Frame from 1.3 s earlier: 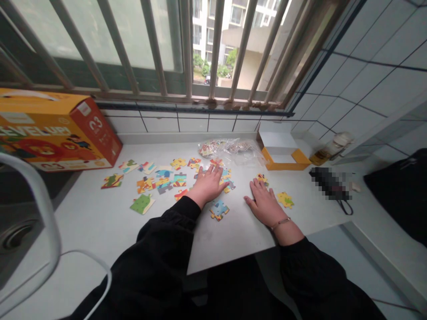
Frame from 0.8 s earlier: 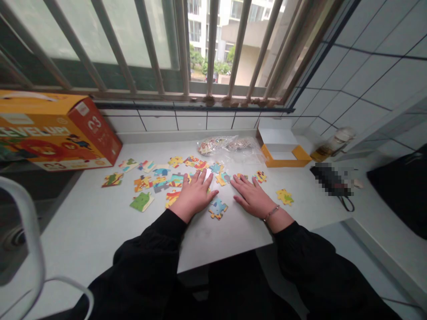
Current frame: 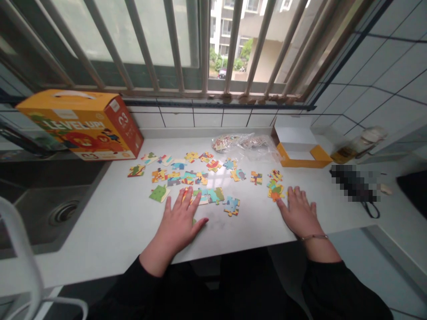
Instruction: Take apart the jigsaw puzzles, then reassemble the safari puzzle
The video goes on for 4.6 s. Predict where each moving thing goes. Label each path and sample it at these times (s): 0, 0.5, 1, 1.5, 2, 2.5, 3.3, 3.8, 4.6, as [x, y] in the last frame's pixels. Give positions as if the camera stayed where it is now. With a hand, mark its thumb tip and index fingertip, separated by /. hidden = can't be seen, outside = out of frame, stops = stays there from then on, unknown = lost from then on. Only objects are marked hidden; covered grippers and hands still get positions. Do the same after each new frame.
blue and yellow elephant body puzzle piece: [232, 206] [231, 207] [236, 208] [233, 207] [234, 210] [231, 214] [232, 218] [229, 224] [231, 221]
sky and green bush edge puzzle piece: hidden hidden [192, 195] [193, 192] [201, 213] [206, 219] [210, 227] [205, 224] [202, 225]
orange tiger-striped puzzle piece: [183, 191] [177, 192] [168, 199] stops
left hand: [203, 216]/[200, 195] [199, 209]/[200, 197] [201, 215]/[200, 220] [201, 213]/[201, 200] [200, 218]/[201, 211] [202, 223]/[208, 213] [208, 233]/[214, 219] [213, 234]/[209, 214] [202, 233]/[202, 228]
right hand: [280, 198]/[290, 189] [235, 216]/[238, 194] [237, 216]/[235, 210] [236, 217]/[234, 206] [240, 216]/[237, 207] [231, 224]/[231, 213] [230, 224]/[232, 214] [230, 232]/[229, 220] [230, 229]/[230, 219]

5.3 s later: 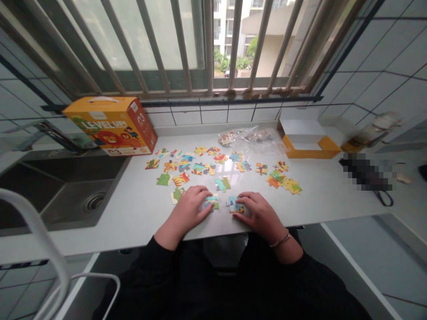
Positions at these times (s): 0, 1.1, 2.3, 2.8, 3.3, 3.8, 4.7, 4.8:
blue and yellow elephant body puzzle piece: [236, 204] [243, 196] [245, 194] [245, 194] [245, 194] [245, 194] [246, 198] [245, 198]
sky and green bush edge puzzle piece: [211, 203] [212, 202] [227, 204] stops
blue elephant head edge puzzle piece: [198, 169] [203, 168] hidden [213, 207] [214, 208] [216, 204] [216, 201] [215, 200]
left hand: [210, 202]/[211, 195] [206, 173]/[199, 165] [215, 212]/[219, 202] [213, 211]/[218, 202] [213, 214]/[219, 207] [213, 212]/[220, 205] [218, 214]/[224, 209] [217, 212]/[223, 206]
right hand: [236, 213]/[236, 204] [240, 203]/[242, 192] [237, 211]/[231, 208] [229, 214]/[228, 214] [228, 214]/[230, 214] [229, 214]/[229, 214] [244, 203]/[248, 193] [244, 204]/[249, 194]

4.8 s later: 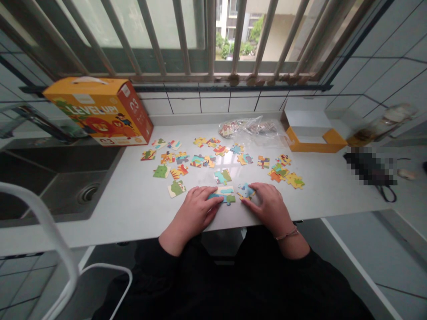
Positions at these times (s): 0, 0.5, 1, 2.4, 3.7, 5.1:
blue and yellow elephant body puzzle piece: [246, 192] [253, 201] [229, 209] [223, 211] [224, 202] hidden
sky and green bush edge puzzle piece: [228, 196] [226, 194] [231, 191] [222, 182] stops
blue elephant head edge puzzle piece: [215, 194] [213, 194] [218, 193] [209, 181] stops
blue elephant trunk puzzle piece: [238, 149] [238, 149] [238, 149] [238, 149] [238, 149] [227, 155]
left hand: [216, 206]/[223, 200] [202, 199]/[206, 195] [208, 203]/[215, 196] [221, 226]/[220, 205] [224, 218]/[232, 210] [221, 213]/[225, 206]
right hand: [244, 198]/[249, 188] [255, 208]/[257, 196] [232, 218]/[231, 205] [227, 218]/[225, 202] [218, 180]/[217, 178] [229, 159]/[230, 159]

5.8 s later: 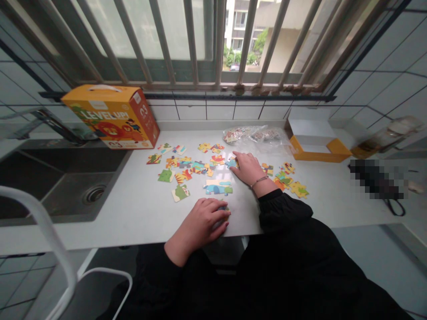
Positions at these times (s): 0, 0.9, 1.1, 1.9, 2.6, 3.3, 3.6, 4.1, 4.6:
blue and yellow elephant body puzzle piece: hidden [223, 211] [223, 211] [217, 211] [235, 209] [235, 210] [237, 212] [232, 208] [229, 206]
blue elephant trunk puzzle piece: [232, 164] [233, 162] [230, 168] [211, 198] [214, 200] [216, 201] [217, 204] [221, 206] [220, 206]
left hand: [225, 223]/[231, 217] [223, 217]/[228, 210] [219, 206]/[213, 188] [204, 200]/[206, 198] [213, 209]/[213, 197] [214, 210]/[217, 199] [215, 212]/[220, 200] [215, 214]/[222, 205] [216, 214]/[224, 208]
right hand: [232, 167]/[234, 153] [237, 165]/[232, 161] [229, 174]/[232, 162] [217, 224]/[213, 214] [233, 217]/[232, 212] [233, 217]/[233, 208] [240, 223]/[237, 207] [234, 218]/[232, 206] [232, 216]/[226, 210]

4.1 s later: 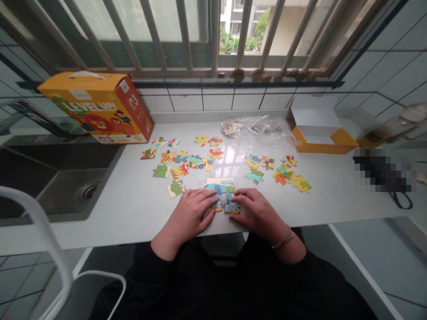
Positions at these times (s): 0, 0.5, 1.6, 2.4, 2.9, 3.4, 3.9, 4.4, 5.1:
green tree corner puzzle piece: [161, 172] [161, 172] [161, 172] [161, 172] [161, 171] [161, 172] [178, 174] [234, 198] [239, 185]
left hand: [213, 211]/[220, 201] [213, 211]/[222, 204] [213, 211]/[222, 202] [185, 192]/[179, 178] [172, 179]/[159, 168] [167, 178]/[152, 163] [174, 173]/[165, 175] [232, 200]/[222, 209] [232, 209]/[235, 192]
right hand: [233, 214]/[230, 203] [230, 213]/[224, 206] [241, 205]/[231, 202] [240, 204]/[234, 204] [239, 203]/[234, 204] [239, 203]/[234, 203] [240, 203]/[234, 202] [236, 206]/[234, 192] [247, 197]/[239, 192]

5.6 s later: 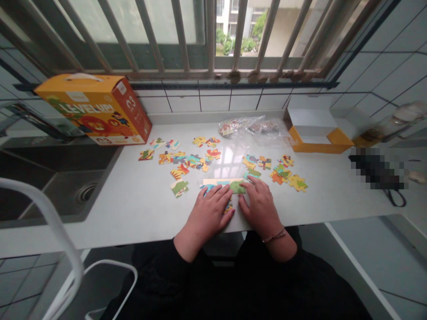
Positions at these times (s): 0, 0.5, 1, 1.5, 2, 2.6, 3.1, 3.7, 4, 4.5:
blue and yellow elephant body puzzle piece: [230, 205] [221, 201] [222, 201] [222, 201] [222, 201] [222, 201] hidden hidden hidden hidden
sky and green bush edge puzzle piece: [223, 183] [214, 179] stops
blue elephant head edge puzzle piece: [209, 183] [201, 181] stops
green and turquoise puzzle piece: [252, 175] [249, 190] [247, 193] [247, 190] [265, 181] stops
green tree corner puzzle piece: [238, 187] [228, 181] stops
yellow puzzle piece with dark cross pattern: [265, 163] [265, 163] [265, 163] [265, 163] [265, 161] [243, 180] [228, 196] [230, 196] [256, 187] [324, 184]
left hand: [232, 209]/[234, 192] [224, 202]/[225, 193] [225, 203]/[225, 193] [224, 203]/[225, 193] [224, 203]/[225, 193] [226, 204]/[223, 190] [227, 204]/[226, 193] [227, 206]/[229, 194] [226, 206]/[227, 193] [226, 205]/[227, 196]
right hand: [243, 195]/[241, 186] [247, 192]/[249, 182] [245, 192]/[245, 184] [255, 194]/[243, 187] [263, 166]/[265, 156] [249, 177]/[253, 179] [234, 196]/[239, 200] [235, 200]/[236, 199] [264, 189]/[263, 190] [319, 186]/[323, 185]

